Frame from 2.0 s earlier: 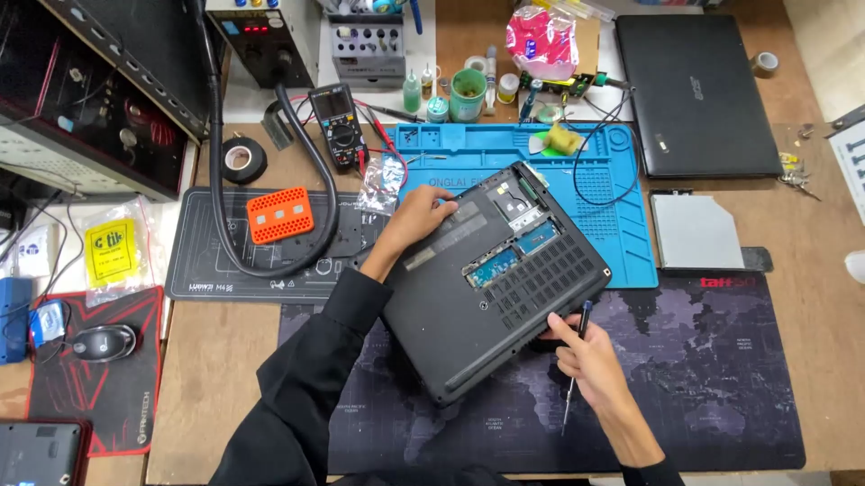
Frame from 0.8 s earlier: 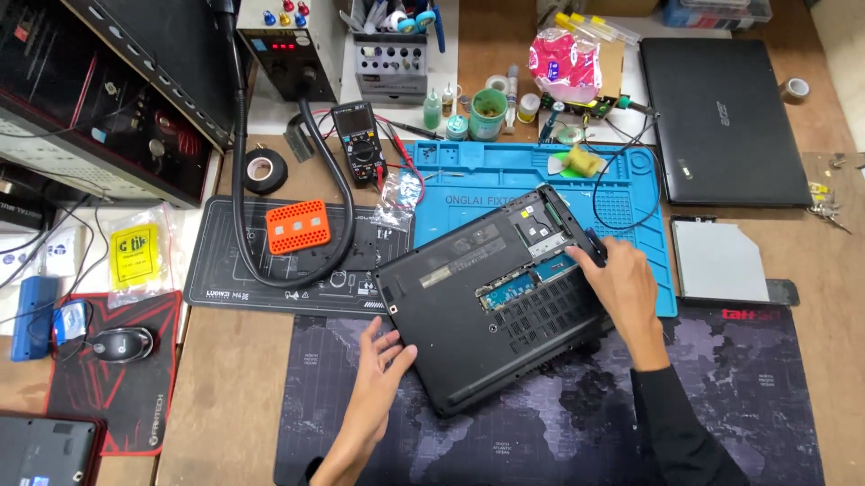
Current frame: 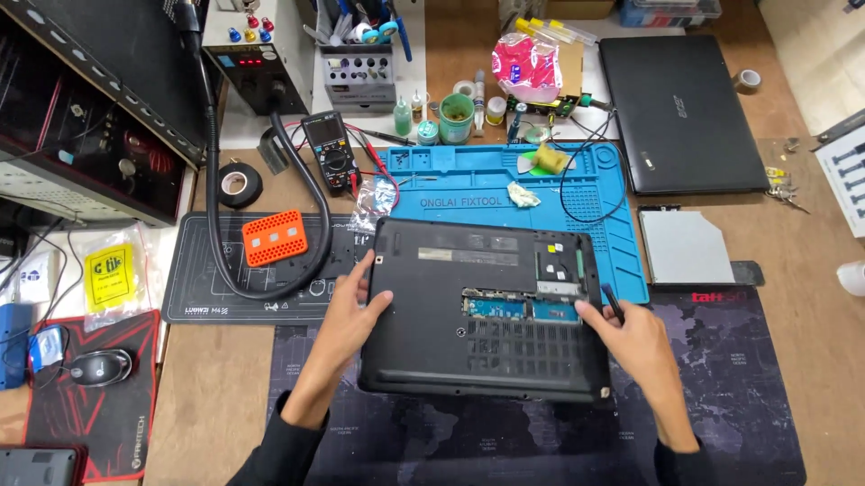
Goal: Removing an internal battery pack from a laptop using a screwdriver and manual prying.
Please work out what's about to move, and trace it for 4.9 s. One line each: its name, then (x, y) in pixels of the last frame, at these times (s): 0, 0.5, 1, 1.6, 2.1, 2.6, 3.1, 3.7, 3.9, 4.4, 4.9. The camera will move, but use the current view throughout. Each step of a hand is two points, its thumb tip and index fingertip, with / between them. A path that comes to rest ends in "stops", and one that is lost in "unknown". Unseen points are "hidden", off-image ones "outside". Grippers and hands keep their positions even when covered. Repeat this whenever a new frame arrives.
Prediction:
black laptop with open bottom panel: (487, 311) (481, 309) (468, 309) (472, 304) (472, 304) (482, 312) (490, 327) (480, 335) stops
blue-handled precision screwdriver: (614, 305) (584, 373) (531, 291) (456, 176) (428, 180) (425, 185) (420, 207) hidden hidden hidden (399, 226)
left hand: (387, 294)/(370, 254) (414, 229)/(426, 197) (413, 236)/(418, 207) (403, 194)/(411, 168) (420, 197)/(432, 170) (416, 237)/(411, 224) (427, 253)/(403, 249) (415, 229)/(424, 236) (422, 229)/(421, 222) (413, 234)/(416, 231) (413, 238)/(404, 238)
right hand: (579, 309)/(602, 329) (552, 368)/(562, 395) (555, 315)/(576, 337) (458, 180)/(480, 153) (431, 184)/(442, 163) (420, 174)/(441, 161) (416, 204)/(427, 185) (407, 220)/(415, 211) (404, 224)/(406, 211) (390, 223)/(390, 215) (386, 241)/(396, 220)

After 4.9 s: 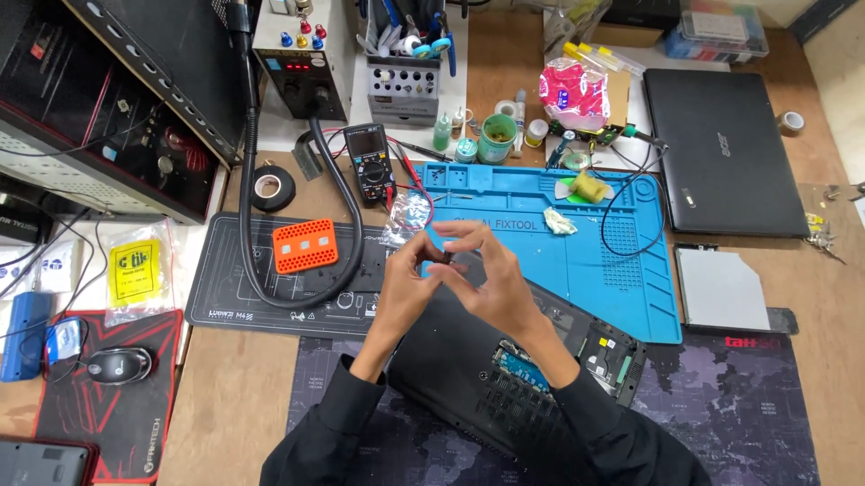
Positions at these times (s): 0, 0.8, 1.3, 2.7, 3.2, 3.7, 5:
blue-handled precision screwdriver: (447, 254) (454, 267) (467, 268) (473, 269) (504, 222) (513, 228) (543, 261)
left hand: (454, 263)/(444, 262) (465, 272)/(465, 258) (450, 269)/(462, 261) (442, 279)/(446, 270) (451, 281)/(449, 280) (442, 243)/(449, 238) (449, 275)/(451, 263)
right hand: (431, 267)/(446, 248) (452, 256)/(454, 245) (457, 261)/(469, 249) (482, 250)/(497, 223) (503, 225)/(489, 203) (500, 231)/(491, 221) (524, 251)/(500, 230)

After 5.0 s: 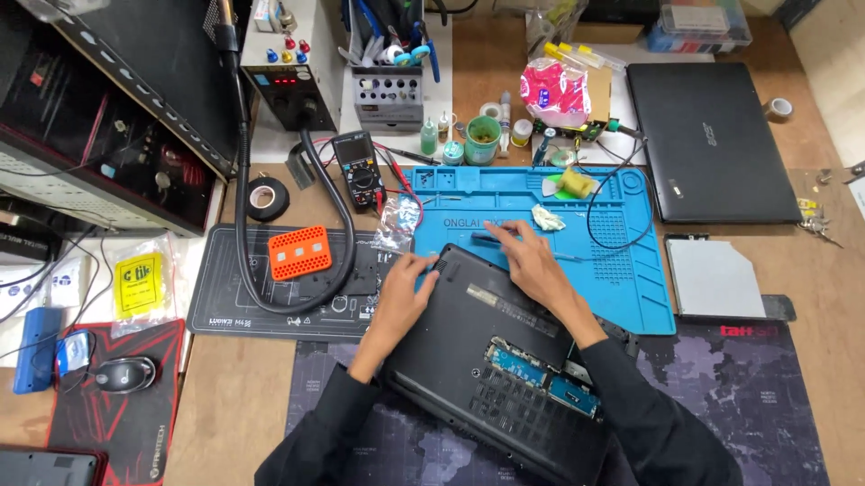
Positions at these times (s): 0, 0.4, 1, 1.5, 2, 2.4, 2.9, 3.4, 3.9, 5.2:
black laptop with open bottom panel: (506, 364) (504, 364) (501, 369) (491, 340) (447, 344) (459, 330) stops
blue-handled precision screwdriver: (514, 247) (517, 246) (517, 246) (517, 246) (517, 246) (517, 246) (517, 246) (492, 236) (461, 136) (400, 36)
left hand: (436, 271)/(439, 260) (410, 335)/(413, 313) (410, 359)/(408, 368) (423, 354)/(415, 316) (411, 271)/(400, 272) (471, 262)/(440, 261) (477, 267)/(456, 257) (454, 255)/(454, 248) (428, 208)/(434, 203) (439, 205)/(443, 205)
right hand: (509, 244)/(485, 225) (545, 255)/(544, 236) (496, 302)/(530, 299) (516, 258)/(544, 275) (516, 368)/(513, 362) (497, 399)/(497, 412) (484, 414)/(493, 436) (502, 242)/(491, 230) (474, 146)/(484, 128) (409, 58)/(406, 47)

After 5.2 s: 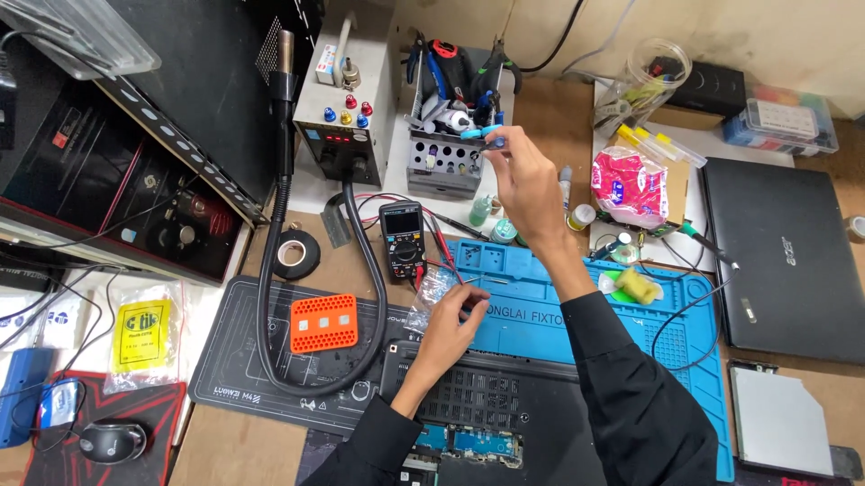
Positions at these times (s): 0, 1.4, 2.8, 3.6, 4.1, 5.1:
blue-handled precision screwdriver: (492, 143) (514, 138) (704, 242) (675, 237) (677, 245) (663, 232)
left hand: (488, 301)/(491, 298) (486, 300)/(490, 299) (485, 302)/(490, 302) (486, 302)/(492, 303) (485, 301)/(491, 301) (457, 248)/(465, 243)
right hand: (487, 151)/(486, 140) (502, 142)/(493, 146) (686, 241)/(691, 236) (661, 235)/(662, 232) (672, 246)/(669, 243) (481, 195)/(488, 178)

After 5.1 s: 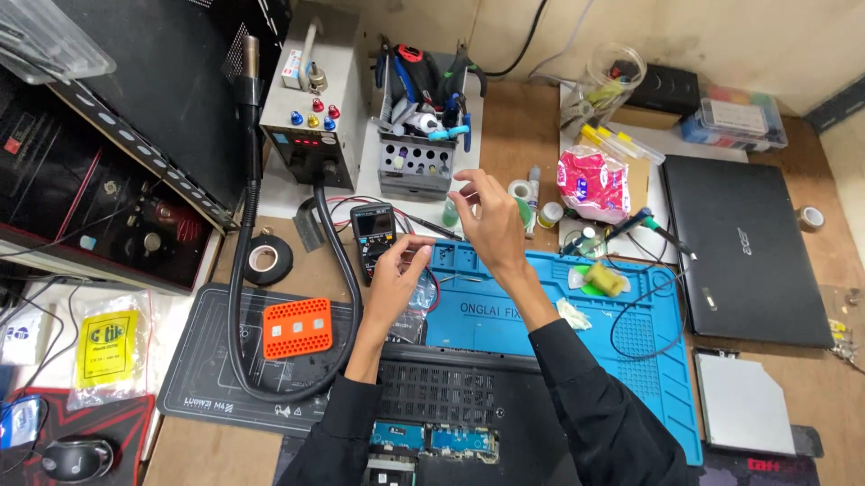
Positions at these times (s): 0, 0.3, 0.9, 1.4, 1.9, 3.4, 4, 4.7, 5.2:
black laptop with open bottom panel: (473, 425) (473, 425) (473, 425) (473, 425) (473, 425) (498, 417) (506, 414) (489, 415) (485, 409)
black plastic pry stick: hidden hidden hidden (459, 248) (533, 358) (673, 410) (721, 461) (804, 420) (746, 435)
left hand: (428, 249)/(437, 243) (436, 250)/(444, 245) (433, 247)/(442, 246) (425, 280)/(409, 253) (482, 374)/(488, 373) (388, 369)/(352, 325) (433, 417)/(389, 376) (632, 450)/(633, 423) (631, 437)/(632, 405)
right hand: (450, 195)/(456, 179) (438, 184)/(444, 164) (421, 171)/(423, 170) (496, 235)/(495, 231) (543, 345)/(522, 349) (684, 401)/(648, 421) (717, 473)/(656, 466) (758, 422)/(763, 413) (721, 439)/(714, 434)

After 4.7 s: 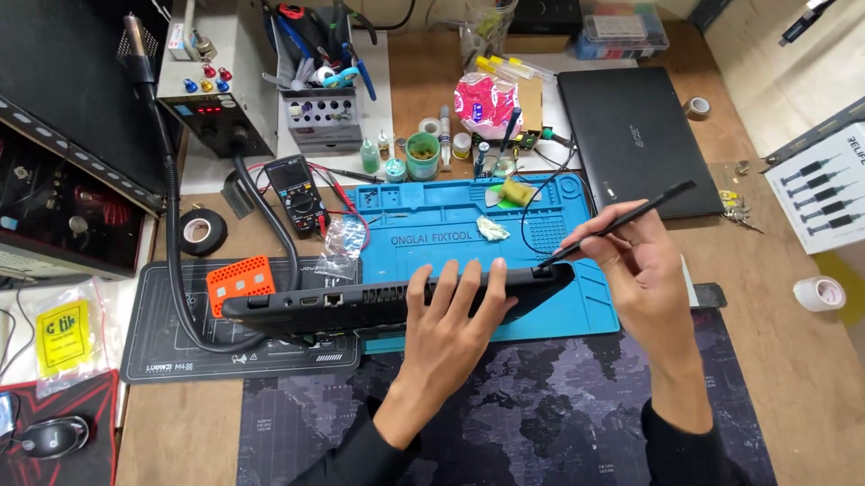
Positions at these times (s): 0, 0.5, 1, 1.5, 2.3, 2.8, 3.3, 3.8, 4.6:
black laptop with open bottom panel: (399, 300) (394, 295) (398, 298) (403, 298) (402, 311) (403, 308) (401, 304) (405, 300) (415, 292)
black plastic pry stick: (616, 224) (579, 248) (626, 234) (599, 230) (570, 251) (560, 262) (552, 212) (556, 228) (472, 208)
left hand: (514, 296)/(500, 267) (508, 284)/(497, 252) (501, 293)/(491, 262) (454, 292)/(438, 262) (466, 311)/(443, 280) (464, 307)/(440, 276) (464, 298)/(443, 266) (460, 293)/(443, 261) (368, 294)/(316, 261)
right hand: (587, 237)/(591, 229) (563, 258)/(557, 255) (595, 240)/(599, 234) (595, 247)/(591, 197) (522, 270)/(530, 256) (515, 279)/(520, 270) (500, 242)/(510, 235) (503, 244)/(510, 244) (431, 239)/(443, 229)

